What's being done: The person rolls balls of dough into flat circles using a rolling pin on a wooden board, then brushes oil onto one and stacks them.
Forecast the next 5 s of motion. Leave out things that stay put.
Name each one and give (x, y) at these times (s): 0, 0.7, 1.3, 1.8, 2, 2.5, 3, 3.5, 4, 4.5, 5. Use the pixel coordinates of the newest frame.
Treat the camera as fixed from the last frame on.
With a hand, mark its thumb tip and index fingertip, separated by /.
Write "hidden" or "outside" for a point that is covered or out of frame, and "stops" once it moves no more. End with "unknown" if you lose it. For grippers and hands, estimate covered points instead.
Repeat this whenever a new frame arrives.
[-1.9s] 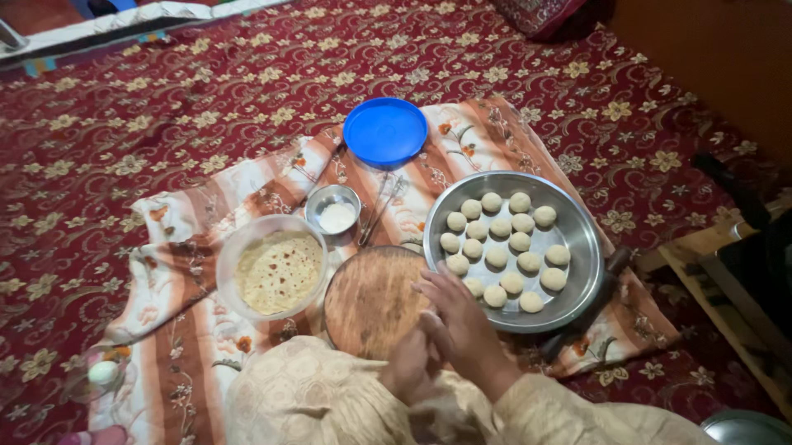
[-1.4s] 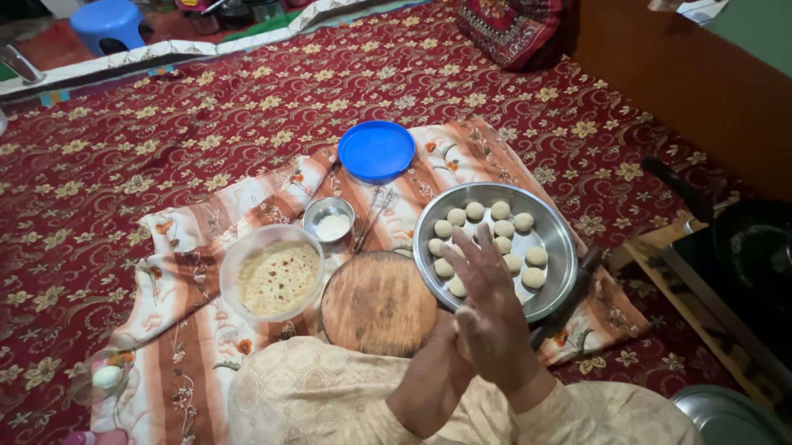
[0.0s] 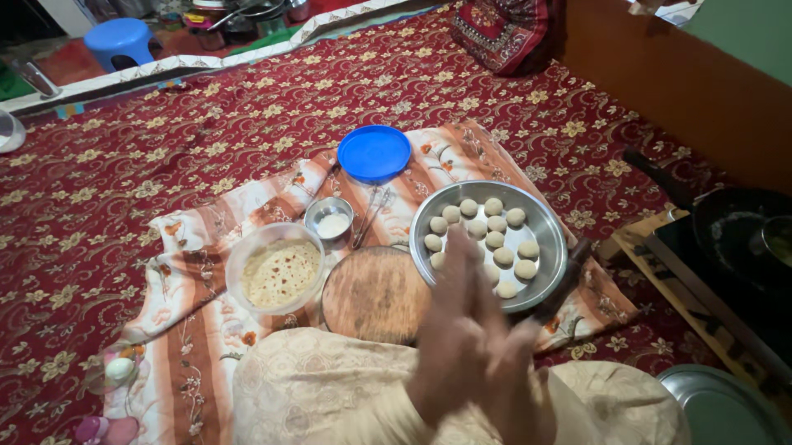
dough ball: hidden (450, 321) (486, 330) (511, 336) hidden hidden hidden hidden hidden hidden (467, 321)
left hand: (509, 295)/(457, 222) (413, 262)/(401, 180) (556, 333)/(517, 236) (471, 277)/(524, 261) (495, 287)/(513, 246) (542, 336)/(537, 272) (507, 309)/(522, 258) (458, 307)/(490, 241) (445, 273)/(470, 229) (450, 278)/(463, 255) (449, 287)/(485, 268)
right hand: (543, 322)/(464, 248) (575, 315)/(493, 242) (598, 316)/(491, 261) (567, 305)/(498, 278) (511, 323)/(505, 261) (534, 371)/(520, 272) (538, 376)/(522, 248) (493, 404)/(485, 278) (482, 389)/(462, 282) (467, 307)/(451, 242) (490, 334)/(454, 267)

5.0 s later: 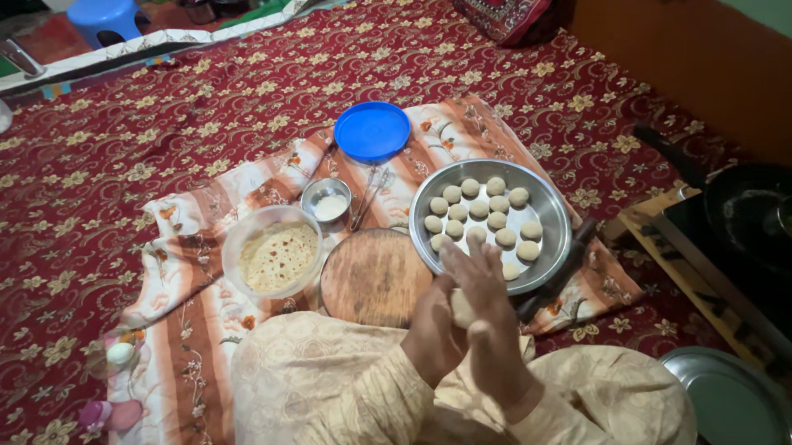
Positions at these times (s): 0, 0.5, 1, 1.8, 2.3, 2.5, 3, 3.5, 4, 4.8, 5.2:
dough ball: (462, 307) (497, 330) (491, 342) (482, 348) (482, 359) (484, 348) (477, 354) (472, 365) (468, 358) (470, 339) (467, 332)
left hand: (445, 271)/(482, 251) (500, 307)/(517, 269) (461, 278)/(500, 253) (463, 288)/(486, 246) (464, 298)/(487, 247) (425, 279)/(478, 230) (421, 279)/(468, 222) (418, 271)/(474, 218) (423, 273)/(478, 236) (412, 277)/(472, 250) (425, 290)/(479, 260)
right hand: (483, 321)/(448, 251) (558, 315)/(461, 244) (538, 332)/(458, 254) (512, 329)/(464, 251) (592, 384)/(498, 257) (529, 339)/(476, 230) (550, 372)/(488, 243) (550, 392)/(488, 267) (532, 394)/(449, 282) (468, 370)/(439, 272) (463, 326)/(449, 252)

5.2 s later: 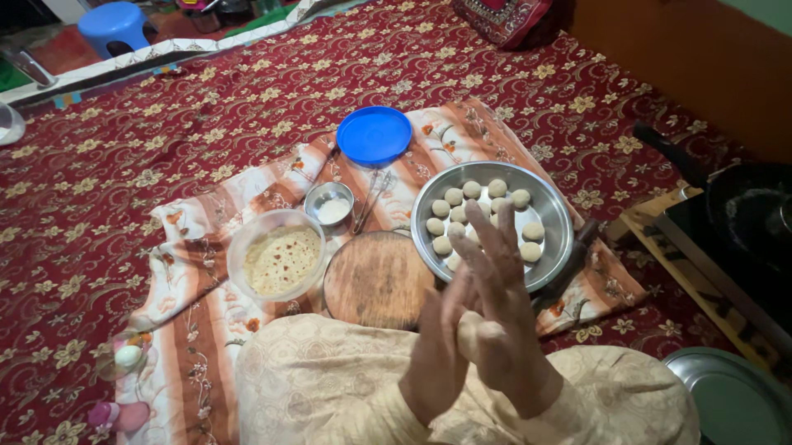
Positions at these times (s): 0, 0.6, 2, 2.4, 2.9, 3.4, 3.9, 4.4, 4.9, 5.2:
dough ball: (468, 334) hidden (462, 327) (456, 321) (447, 314) (438, 306) (432, 291) (504, 245) (532, 240) (529, 161)
left hand: (426, 292)/(480, 262) (388, 267)/(454, 235) (436, 278)/(483, 267) (445, 303)/(489, 275) (435, 280)/(474, 261) (415, 267)/(474, 253) (402, 250)/(427, 240) (417, 262)/(434, 261) (425, 259)/(441, 260) (451, 297)/(459, 306)
right hand: (463, 327)/(449, 254) (413, 376)/(385, 291) (489, 277)/(450, 266) (447, 336)/(431, 264) (447, 316)/(413, 255) (430, 296)/(414, 247) (451, 274)/(433, 276) (494, 237)/(494, 243) (523, 219)/(528, 211) (549, 233)/(551, 227)

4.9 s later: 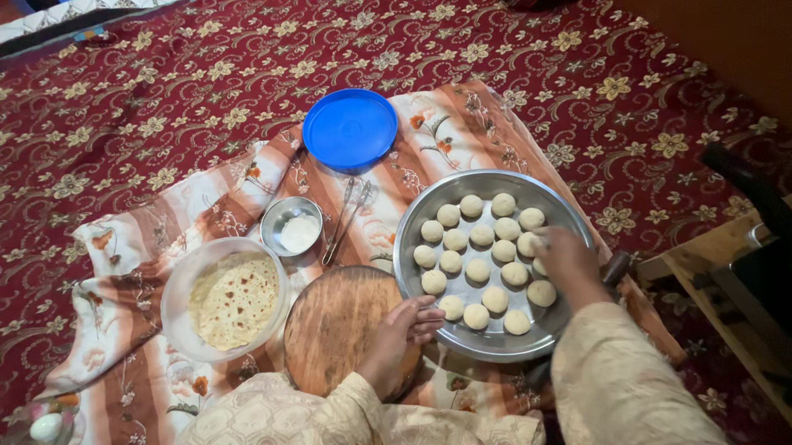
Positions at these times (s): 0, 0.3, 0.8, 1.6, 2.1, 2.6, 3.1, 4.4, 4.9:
round steel tray: (495, 265) (495, 265) (495, 260) (497, 159) stops
round wooden board: (353, 334) (353, 334) (353, 334) (353, 334) (364, 330) (367, 327) (458, 305) (458, 316) (458, 316)
dough ball: (542, 263) (542, 167) stops
left hand: (411, 303)/(432, 300) (443, 346)/(453, 354) (443, 333)/(445, 324) (446, 210)/(454, 209) (331, 306)/(314, 288) (335, 296)/(308, 276) (414, 276)/(397, 258) (513, 299)/(505, 256) (393, 282)/(387, 271)
right hand: (532, 241)/(539, 229) (564, 264)/(567, 253) (498, 366)/(477, 335) (492, 241)/(481, 220) (420, 318)/(430, 311) (410, 323)/(415, 303) (501, 299)/(512, 278) (535, 265)/(523, 275) (518, 280)/(519, 274)

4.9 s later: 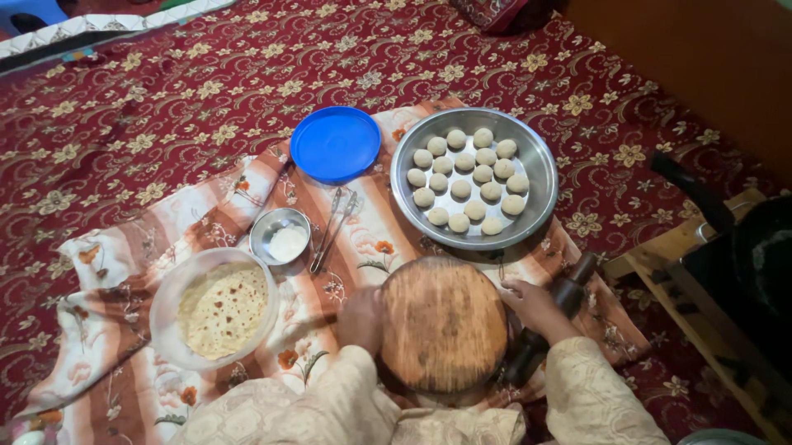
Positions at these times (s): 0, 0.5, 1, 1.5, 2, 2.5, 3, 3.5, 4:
dough ball: (491, 225) (491, 225) (491, 225) (489, 225) (492, 226) (434, 272) (429, 280) (424, 290) (419, 299)
left hand: (378, 293)/(373, 282) (438, 366)/(445, 327) (484, 308)/(476, 264) (392, 274)/(379, 253) (471, 197)/(468, 192) (405, 261)/(413, 258) (408, 302)/(412, 291) (427, 300)/(430, 286) (424, 309)/(418, 292)
right hand: (499, 290)/(499, 284) (508, 285)/(511, 277) (505, 266)/(505, 259) (491, 214)/(509, 222) (486, 229)/(503, 217) (431, 278)/(424, 260) (411, 331)/(414, 297) (477, 204)/(488, 200) (482, 214)/(493, 207)

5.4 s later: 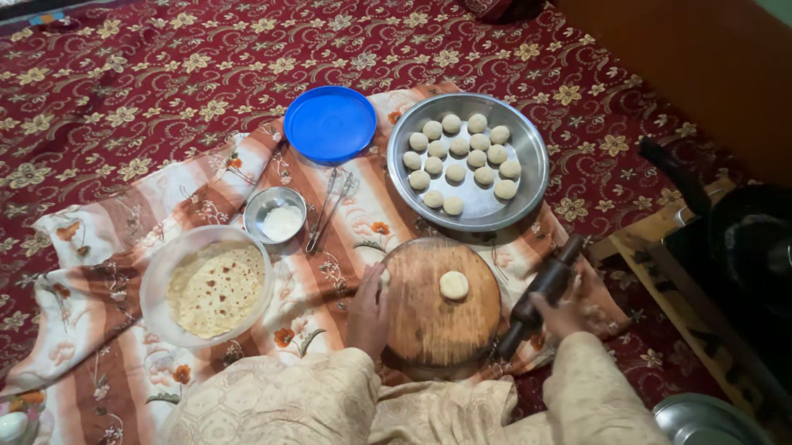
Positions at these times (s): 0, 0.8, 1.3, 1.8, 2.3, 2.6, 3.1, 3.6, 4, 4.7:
dark rolling pin: (542, 294) (552, 269) (447, 288) (450, 268) (445, 284) (450, 307) (450, 363) (442, 369) (442, 357) (435, 362)
dough ball: (384, 277) (416, 274) (409, 277) stops
dough ball: (454, 286) (454, 286) (454, 286) (454, 286) (454, 286) (454, 286) (452, 293) (435, 326) (435, 334) (435, 334)
left hand: (385, 289)/(379, 266) (417, 273)/(412, 259) (407, 296)/(403, 277) (397, 290)/(396, 250) (395, 310)/(392, 271) (396, 324)/(392, 289) (393, 370)/(395, 355) (398, 375)/(399, 355) (389, 363)/(394, 327) (383, 365)/(384, 342)
right hand: (533, 295)/(547, 306) (543, 299)/(558, 294) (479, 310)/(474, 272) (472, 271)/(492, 234) (468, 297)/(487, 251) (478, 328)/(496, 274) (452, 291)/(472, 285) (450, 329)/(455, 315) (472, 376)/(486, 319) (466, 367)/(478, 324)

